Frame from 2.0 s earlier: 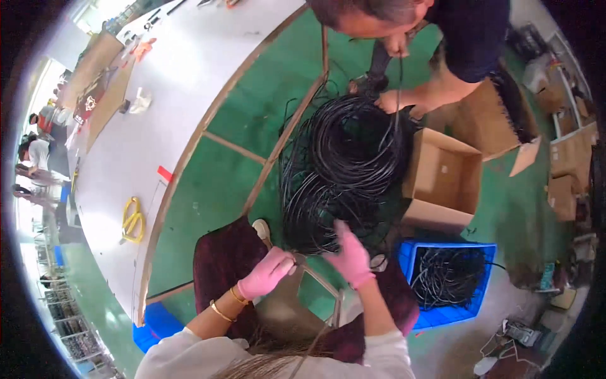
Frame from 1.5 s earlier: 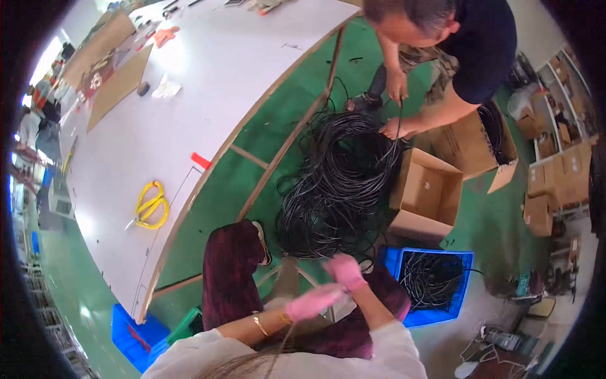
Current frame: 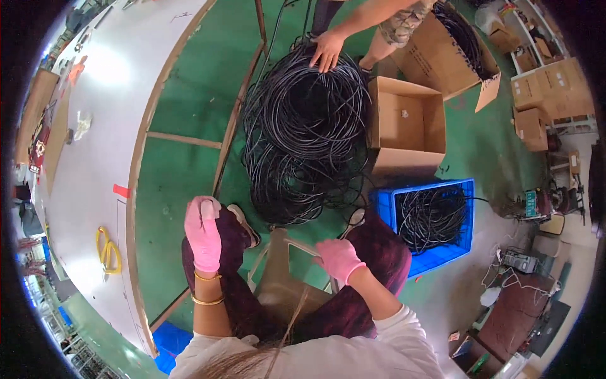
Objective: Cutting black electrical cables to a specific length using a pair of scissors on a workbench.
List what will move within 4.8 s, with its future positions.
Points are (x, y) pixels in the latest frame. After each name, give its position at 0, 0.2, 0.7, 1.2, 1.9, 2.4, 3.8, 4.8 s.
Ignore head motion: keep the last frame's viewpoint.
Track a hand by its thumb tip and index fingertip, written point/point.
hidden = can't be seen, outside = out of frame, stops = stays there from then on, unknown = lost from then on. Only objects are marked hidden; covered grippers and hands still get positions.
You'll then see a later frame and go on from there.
large coil of black cable: (308, 128) (308, 128) (308, 128) (308, 128) (308, 128) (304, 132) (343, 130) (363, 128)
left hand: (205, 201)/(214, 207) (215, 198)/(222, 204) (255, 222)/(246, 226) (273, 228)/(265, 227) (297, 226)/(289, 221) (341, 204)/(338, 191) (304, 139)/(297, 140) (343, 168)/(343, 158)
right hand: (315, 259)/(321, 251) (312, 255)/(319, 248) (309, 269)/(311, 268) (297, 271)/(296, 268) (291, 291)/(289, 281) (287, 300)/(284, 295) (291, 280)/(284, 273) (292, 277)/(287, 271)

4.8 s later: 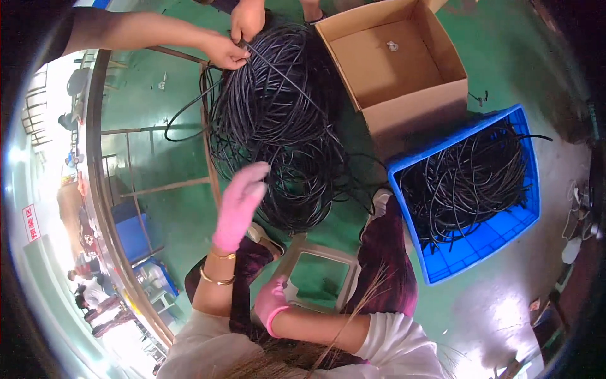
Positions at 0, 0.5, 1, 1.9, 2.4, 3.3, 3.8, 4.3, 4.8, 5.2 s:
left hand: (261, 188)/(263, 171) (323, 111)/(300, 100) (237, 128)/(230, 123) (269, 187)/(254, 179) (172, 125)/(141, 115) (215, 123)/(190, 93) (180, 51)/(143, 51) (147, 44)/(140, 59) (158, 55)/(151, 65) (230, 94)/(216, 94)
right hand: (273, 304)/(272, 296) (272, 304)/(270, 289) (271, 299)/(271, 288) (277, 301)/(279, 297) (277, 298)/(278, 290) (278, 296)/(280, 291) (277, 293)/(280, 289) (279, 295)/(280, 290) (284, 295)/(281, 288) (281, 288)/(282, 284)

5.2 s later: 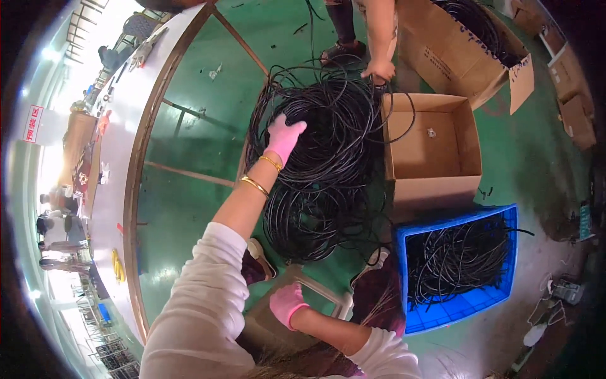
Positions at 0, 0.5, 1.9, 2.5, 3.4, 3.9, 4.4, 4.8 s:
black cable strand: hidden hidden hidden hidden (72, 210) (57, 222) (127, 313) outside
left hand: (303, 124)/(286, 116) (312, 201)/(306, 190) (264, 114)/(223, 97) (316, 146)/(301, 112) unknown
right hand: (281, 304)/(282, 301) (280, 302)/(280, 299) (277, 298)/(279, 293) (283, 296)/(281, 288) (70, 231)/(60, 146) unknown

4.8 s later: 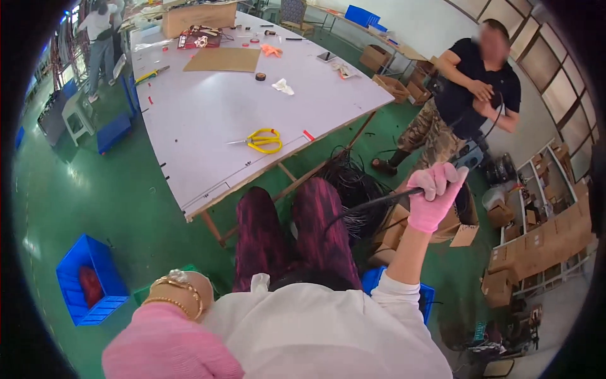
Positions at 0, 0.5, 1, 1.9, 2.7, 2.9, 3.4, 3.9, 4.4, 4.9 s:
black cable strand: (402, 194) (381, 205) (325, 210) (280, 206) (219, 196) (225, 192) stops
right hand: (468, 168)/(453, 187) (444, 161)/(430, 191) (379, 170)/(367, 172) (297, 204)/(287, 202) (239, 192)/(231, 187) (226, 194)/(219, 189) stops

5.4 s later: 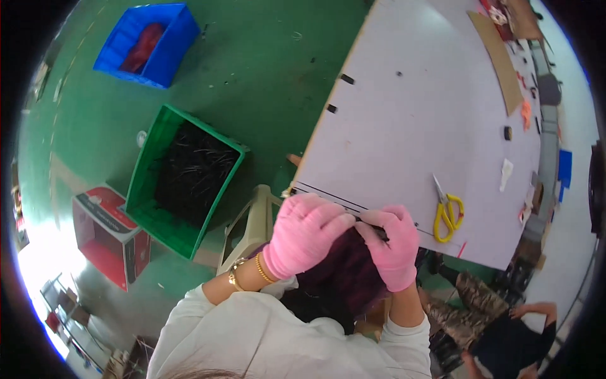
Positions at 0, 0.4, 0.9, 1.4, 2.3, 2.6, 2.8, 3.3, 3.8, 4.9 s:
yellow-handled scissors: (446, 211) (446, 211) (446, 211) (443, 215) (391, 219) (390, 219) (388, 219) (377, 224) (398, 285) (338, 287)
black cable strand: (358, 220) (367, 222) (377, 224) (373, 220) (370, 219) (372, 221) (372, 221) (380, 228) (377, 238) (376, 267)
left hand: (332, 225)/(351, 220) (328, 220)/(353, 216) (346, 213)/(353, 210) (348, 212)/(352, 209) (352, 218)/(363, 211) (358, 221)/(370, 214) (357, 220)/(369, 214) (354, 219)/(360, 211) (350, 232)/(357, 229) (355, 271)/(355, 266)
right hand: (362, 226)/(369, 217) (382, 231)/(388, 226) (433, 226)/(440, 220) (441, 222)/(451, 215) (382, 225)/(397, 216) (385, 226)/(398, 216) (383, 227)/(396, 218) (381, 229)/(395, 221) (380, 275)/(388, 269) (322, 287)/(328, 281)

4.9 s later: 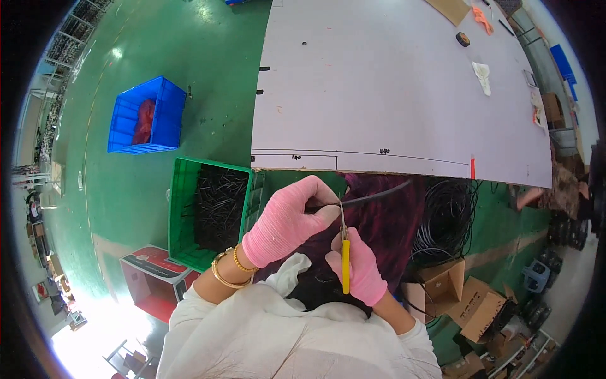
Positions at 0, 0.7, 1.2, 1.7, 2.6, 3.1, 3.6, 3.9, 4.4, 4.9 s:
yellow-handled scissors: (346, 248) (349, 249) (350, 252) (354, 256) (394, 272) (332, 239) (337, 246) (329, 237) (336, 250) (400, 217)
black cable strand: (352, 202) (359, 202) (360, 204) (366, 212) (377, 194) (374, 176) (381, 180) (380, 185) (373, 208) (371, 213)
left hand: (331, 211)/(328, 206) (339, 214)/(332, 205) (341, 215)/(332, 206) (345, 226)/(344, 209) (350, 218)/(354, 160) (355, 198)/(355, 149) (354, 209)/(368, 147) (354, 194)/(371, 150) (359, 205)/(387, 168) (351, 212)/(361, 200)
right hand: (329, 252)/(334, 245) (340, 244)/(336, 250) (339, 245)/(336, 249) (335, 261)/(344, 255) (353, 251)/(374, 257) (323, 239)/(329, 234) (325, 242)/(335, 233) (339, 237)/(349, 235) (327, 245)/(340, 239) (379, 222)/(382, 200)

